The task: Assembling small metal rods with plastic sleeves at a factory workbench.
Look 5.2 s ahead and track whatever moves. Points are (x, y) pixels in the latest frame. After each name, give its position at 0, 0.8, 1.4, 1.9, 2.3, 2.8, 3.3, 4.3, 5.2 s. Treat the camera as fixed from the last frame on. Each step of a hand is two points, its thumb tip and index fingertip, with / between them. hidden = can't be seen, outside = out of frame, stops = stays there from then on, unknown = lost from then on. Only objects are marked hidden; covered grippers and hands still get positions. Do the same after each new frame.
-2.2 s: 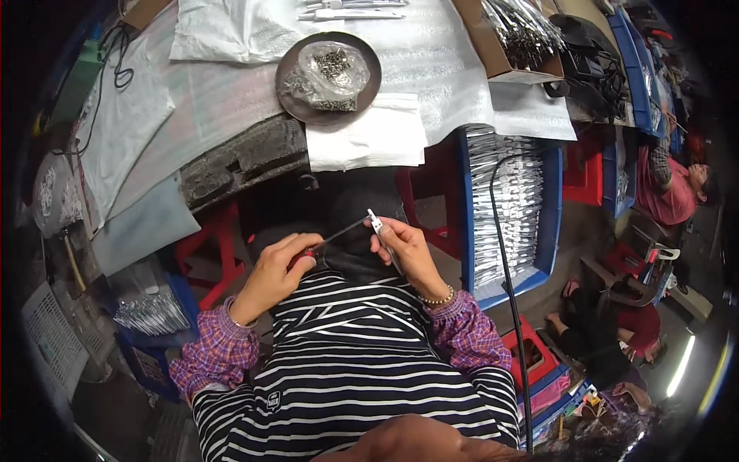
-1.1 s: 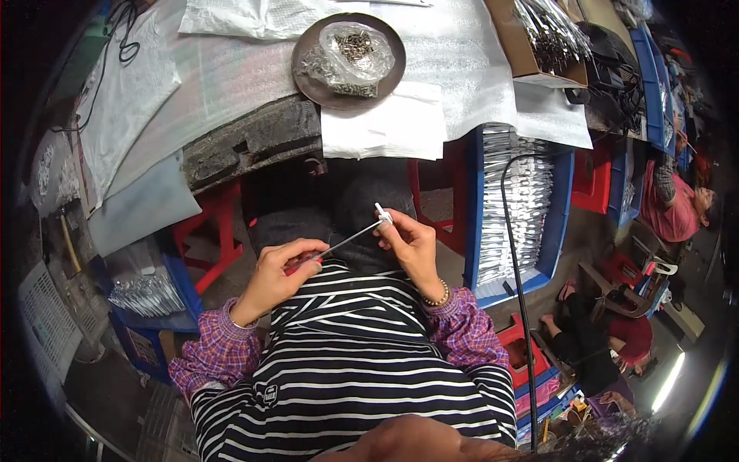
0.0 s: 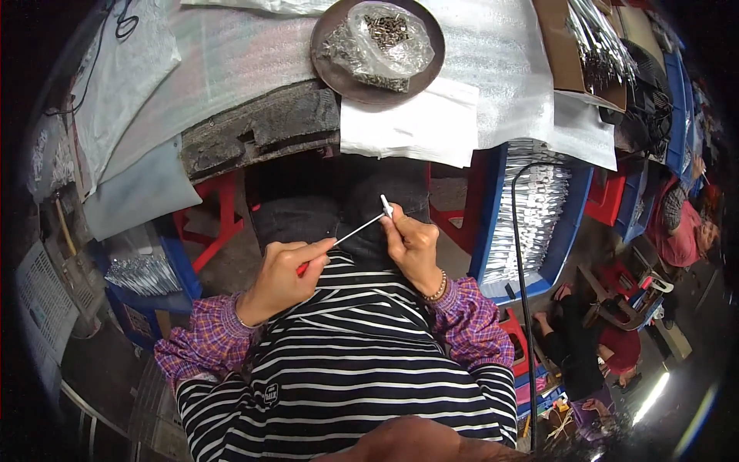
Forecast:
red-handled screwdriver: (336, 244) (335, 247) (339, 246) (334, 244) (333, 240) (329, 238) (365, 218) (349, 207) (346, 200)
metal rod with white plastic sleeve: (391, 219) (396, 217) (393, 217) (388, 215) (386, 216) (395, 226) (375, 233) (360, 241) (462, 255)
left hand: (323, 257)/(334, 240) (320, 268)/(331, 247) (317, 267)/(331, 251) (321, 251)/(333, 254) (318, 254)/(325, 239) (317, 259)/(319, 242) (356, 249)/(357, 228) (355, 251)/(348, 219) (349, 239)/(346, 214)
right hand: (386, 216)/(387, 211) (389, 216)/(386, 201) (388, 217)/(387, 202) (384, 216)/(384, 207) (381, 214)/(384, 215) (385, 222)/(383, 200) (377, 232)/(371, 221) (362, 248)/(356, 230) (478, 240)/(470, 232)

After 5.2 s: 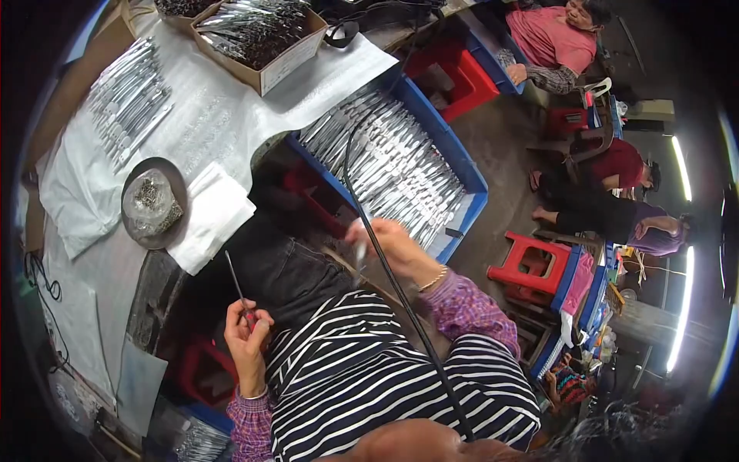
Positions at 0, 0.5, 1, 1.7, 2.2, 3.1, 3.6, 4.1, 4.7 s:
red-handled screwdriver: (241, 296) (241, 300) (242, 298) (245, 297) (249, 292) (143, 263) (144, 270) (107, 169) (99, 169)
metal rod with white plastic sleeve: (360, 254) (398, 184) (396, 186) (413, 174) hidden hidden hidden hidden hidden
left hand: (265, 319)/(251, 304) (262, 319)/(251, 306) (261, 317)/(253, 304) (263, 313)/(256, 302) (267, 316)/(260, 307) (165, 280)/(160, 271) (168, 284)/(162, 277) (115, 192)/(114, 188) (108, 184)/(105, 181)
right hand: (359, 232)/(351, 232) (406, 176)/(404, 179) (399, 181)/(398, 188) (422, 164)/(419, 163) (415, 182)/(411, 182) (416, 182)/(414, 171) (410, 182)/(410, 172) (393, 206)/(386, 198) (296, 295)/(280, 292)

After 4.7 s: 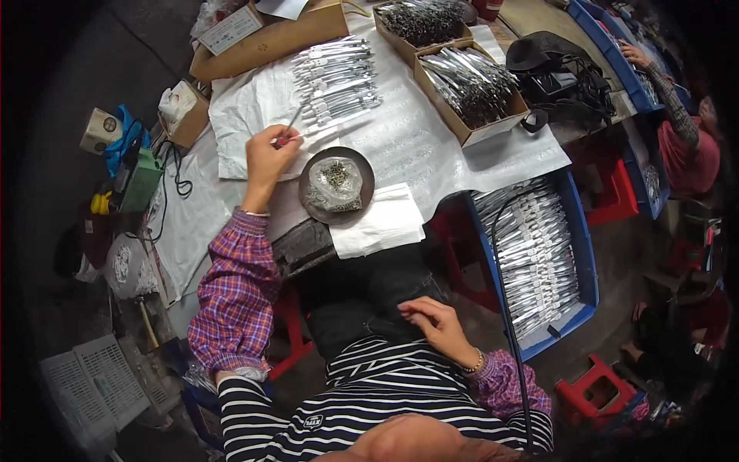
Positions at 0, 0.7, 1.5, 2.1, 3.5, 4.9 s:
red-handled screwdriver: (291, 124) (267, 240) (358, 270) (332, 29) (323, 26) (357, 309)
metal rod with white plastic sleeve: (337, 128) (326, 249) (375, 289) (369, 313) (369, 309) (408, 292)
left hand: (295, 141)/(291, 136) (283, 264)/(281, 262) (334, 270)/(343, 262) (336, 40)/(329, 39) (323, 40)/(322, 37) (351, 330)/(352, 313)
right hand: (413, 317)/(402, 308) outside (371, 295)/(364, 290) (365, 320)/(361, 314) (364, 314)/(358, 304) (406, 281)/(394, 277)

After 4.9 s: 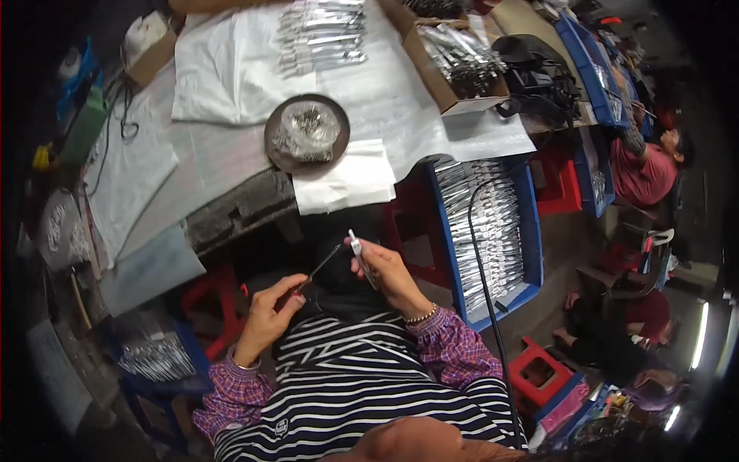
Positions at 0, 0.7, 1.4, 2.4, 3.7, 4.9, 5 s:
metal rod with white plastic sleeve: (363, 260) (367, 257) (360, 260) (350, 257) (350, 254) (337, 255) (338, 255)
right hand: (363, 248)/(346, 244) (360, 254)/(352, 249) (353, 258)/(350, 250) (345, 258)/(349, 260) (346, 256)/(344, 246) (335, 256)/(338, 257) (334, 257)/(337, 256)

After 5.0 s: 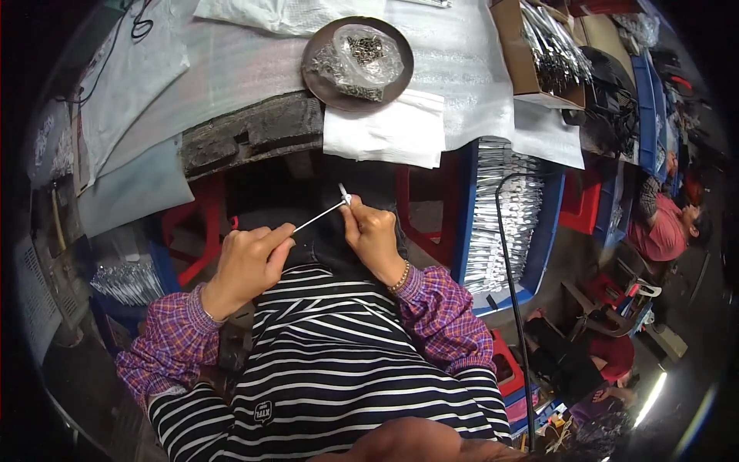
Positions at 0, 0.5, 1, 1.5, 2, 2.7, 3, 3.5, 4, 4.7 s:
red-handled screwdriver: (298, 229) (317, 219) (340, 214) (337, 212) (330, 205) (295, 212) (146, 255) (129, 236) (50, 201) hidden
metal rod with white plastic sleeve: (350, 207) (368, 232) (353, 230) (346, 233) (341, 240) (364, 235) (358, 232) (355, 234) (355, 228) (358, 224)
left hand: (289, 242)/(291, 231) (312, 248)/(310, 232) (337, 243)/(336, 224) (338, 243)/(333, 222) (336, 250)/(331, 218) (299, 235)/(290, 222) (151, 249)/(146, 243) (132, 244)/(128, 243) (55, 201)/(49, 188) (36, 181)/(36, 173)
right hand: (345, 207)/(348, 207) (362, 225)/(355, 211) (353, 231)/(349, 218) (343, 238)/(340, 221) (344, 241)/(336, 228) (351, 220)/(345, 222) (348, 228)/(344, 223) (347, 230)/(345, 224) (348, 228)/(347, 222) (351, 226)/(350, 220)

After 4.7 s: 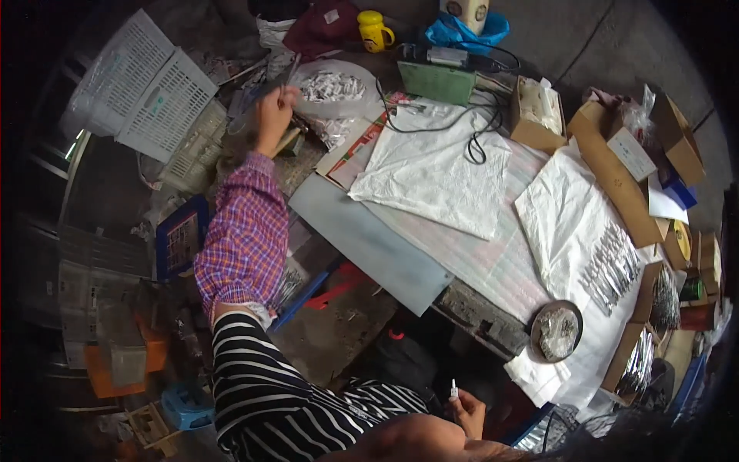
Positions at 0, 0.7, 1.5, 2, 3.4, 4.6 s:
red-handled screwdriver: (285, 83) (270, 89) (332, 121) hidden hidden (434, 343)
metal rod with white plastic sleeve: (455, 400) (455, 398) (456, 401) (456, 403) (440, 388) (447, 399)
left hand: (294, 95)/(299, 92) (285, 95)/(279, 93) (326, 132)/(328, 123) (298, 252)/(304, 240) (368, 249)/(366, 232) (439, 360)/(436, 350)
right hand: (452, 398)/(450, 393) (452, 397)/(449, 393) (452, 397)/(449, 390) (454, 398)/(448, 397) (440, 386)/(433, 382) (449, 396)/(445, 382)

